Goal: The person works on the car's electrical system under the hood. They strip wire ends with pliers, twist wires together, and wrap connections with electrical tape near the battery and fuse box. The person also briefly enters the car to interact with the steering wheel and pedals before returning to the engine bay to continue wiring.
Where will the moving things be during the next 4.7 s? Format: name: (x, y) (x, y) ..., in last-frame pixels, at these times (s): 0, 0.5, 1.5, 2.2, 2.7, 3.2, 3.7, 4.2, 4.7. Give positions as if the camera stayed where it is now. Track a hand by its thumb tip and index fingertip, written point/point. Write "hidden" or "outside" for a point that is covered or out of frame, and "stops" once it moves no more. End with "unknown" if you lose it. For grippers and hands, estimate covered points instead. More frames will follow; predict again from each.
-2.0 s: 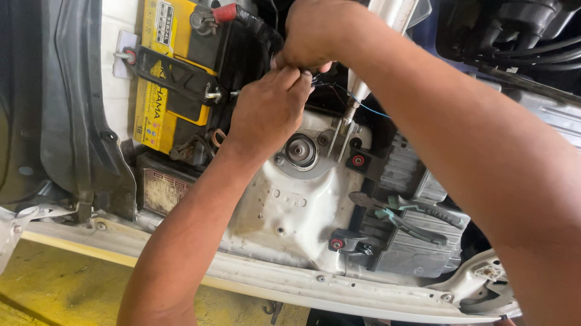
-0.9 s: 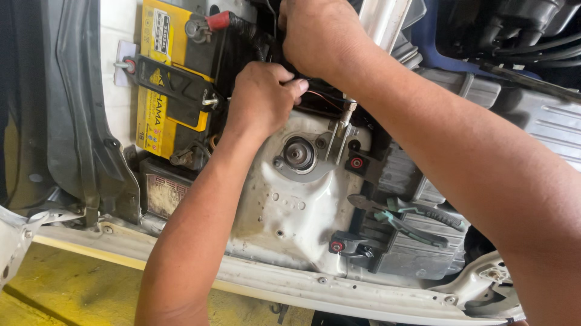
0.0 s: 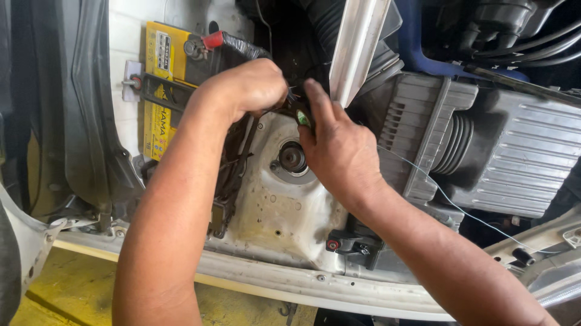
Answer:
black electrical tape roll with green core: (303, 118) (291, 112) hidden (294, 103) (296, 107) (299, 111) (301, 115) (418, 135) (566, 159)
thin light-blue wire: (419, 170) (412, 178) (318, 111) (345, 123) (366, 132) (391, 151) (416, 169) (432, 189) (395, 187)
left hand: (276, 96)/(275, 107) (297, 85)/(283, 86) (283, 100)/(280, 94) (281, 91)/(282, 92) (301, 91)/(292, 78) (284, 86)/(280, 80) (301, 87)/(294, 96) (296, 100)/(287, 108) (287, 100)/(280, 94)
right hand: (303, 128)/(312, 87) (308, 119)/(298, 90) (291, 71)/(295, 57) (292, 109)/(310, 78) (299, 30)/(304, 28) (289, 53)/(289, 36) (286, 106)/(303, 103) (286, 144)/(290, 137) (527, 171)/(535, 149)

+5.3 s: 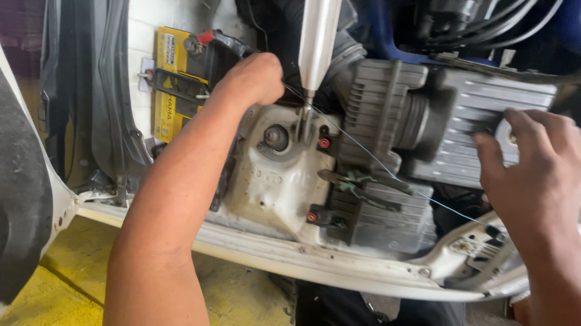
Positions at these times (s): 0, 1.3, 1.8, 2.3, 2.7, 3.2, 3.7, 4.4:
thin light-blue wire: (377, 160) (341, 158) (345, 145) (353, 158) (351, 162) (353, 168) (355, 167) (349, 156)
left hand: (268, 87)/(269, 87) (232, 94)/(247, 68) (268, 41)/(274, 31) (288, 68)/(292, 67) (293, 85)/(290, 87) (301, 97)/(300, 100) (309, 102)/(317, 93) (306, 99)/(318, 87)
right hand: (484, 141)/(508, 120) (301, 91)/(304, 78) (311, 92)/(311, 80) (312, 106)/(315, 103) (363, 91)/(357, 84) (360, 101)/(354, 89) (359, 94)/(352, 89) (356, 97)/(353, 91)

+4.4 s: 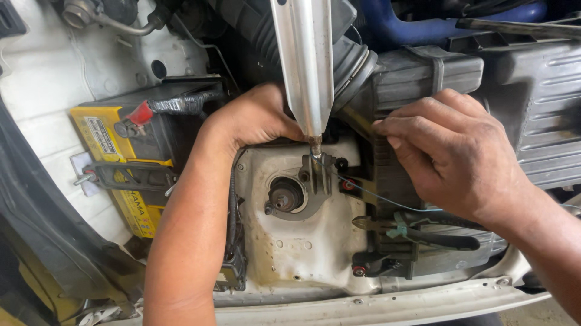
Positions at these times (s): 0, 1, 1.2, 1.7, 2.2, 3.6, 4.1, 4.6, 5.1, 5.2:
thin light-blue wire: (395, 204) (397, 197) (388, 193) (397, 209) (398, 211) (388, 208) (400, 201) (403, 195) (396, 194) (414, 202)
left hand: (311, 143)/(319, 117) (308, 141)/(312, 140) (313, 130)/(324, 122) (285, 143)/(308, 131) (280, 143)/(299, 132) (296, 144)/(308, 139) (295, 137)/(309, 133) (311, 136)/(308, 115) (312, 132)/(299, 105) (312, 131)/(297, 105)
right hand: (391, 138)/(384, 130) (385, 33)/(375, 29) (381, 37)/(371, 33) (359, 64)/(347, 59) (321, 54)/(314, 42) (316, 11)/(323, 10) (336, 43)/(331, 27) (382, 82)/(389, 41) (439, 235)/(442, 215) (469, 256)/(471, 235)

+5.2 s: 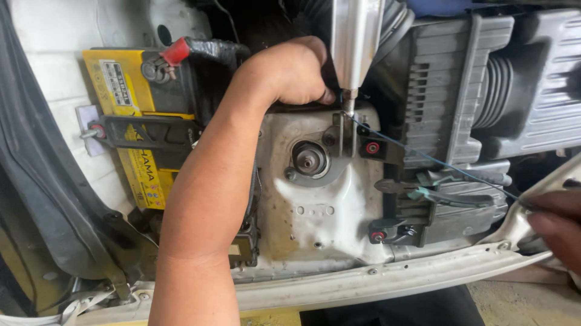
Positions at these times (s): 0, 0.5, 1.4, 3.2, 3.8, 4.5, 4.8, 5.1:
thin light-blue wire: (436, 161) (336, 191) (289, 167) (276, 185) (299, 174) (311, 159) (312, 164) (317, 168)
left hand: (332, 98)/(316, 73) (331, 101)/(313, 79) (331, 102)/(315, 80) (302, 111)/(311, 103) (328, 104)/(310, 89) (325, 106)/(315, 106) (324, 107)/(318, 108) (320, 105)/(326, 104)
right hand: (490, 208)/(489, 190) (373, 303)/(364, 285) (281, 255)/(266, 225) unknown

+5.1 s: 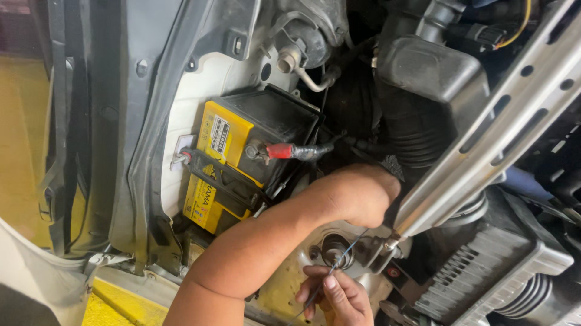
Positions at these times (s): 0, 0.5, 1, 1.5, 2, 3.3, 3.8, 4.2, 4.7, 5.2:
thin light-blue wire: (341, 258) (344, 260) (335, 259) (328, 262) (341, 256) (327, 274) (317, 289) (302, 292) (282, 250) (271, 269)
left hand: (372, 213)/(376, 210) (368, 216)/(375, 215) (380, 216)/(377, 211) (380, 212)/(380, 210) (374, 210)/(376, 211) (383, 196)/(378, 168) outside (271, 325)/(273, 315) (248, 281)/(251, 271) (257, 270)/(256, 259)
right hand: (333, 278)/(309, 269) (311, 285)/(304, 286) (302, 279)/(294, 284) (290, 290)/(291, 279) (297, 294)/(295, 280) (319, 290)/(315, 274) (323, 287)/(322, 278) (327, 286)/(321, 271) (318, 319)/(322, 305) (302, 266)/(298, 239)

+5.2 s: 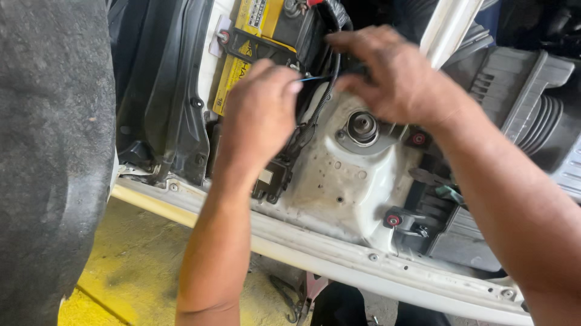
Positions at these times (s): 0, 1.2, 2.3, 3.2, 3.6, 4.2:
thin light-blue wire: (313, 79) hidden hidden (292, 115) (267, 131) (358, 48)
left hand: (301, 77)/(299, 71) (306, 112)/(306, 103) (336, 59)/(333, 81) (259, 160)/(256, 143) (222, 170)/(217, 159) (277, 137)/(269, 125)
right hand: (343, 67)/(339, 40) (368, 54)/(367, 54) (361, 73)/(359, 68) (385, 56)/(375, 55) (387, 70)/(387, 72) (300, 109)/(295, 108)

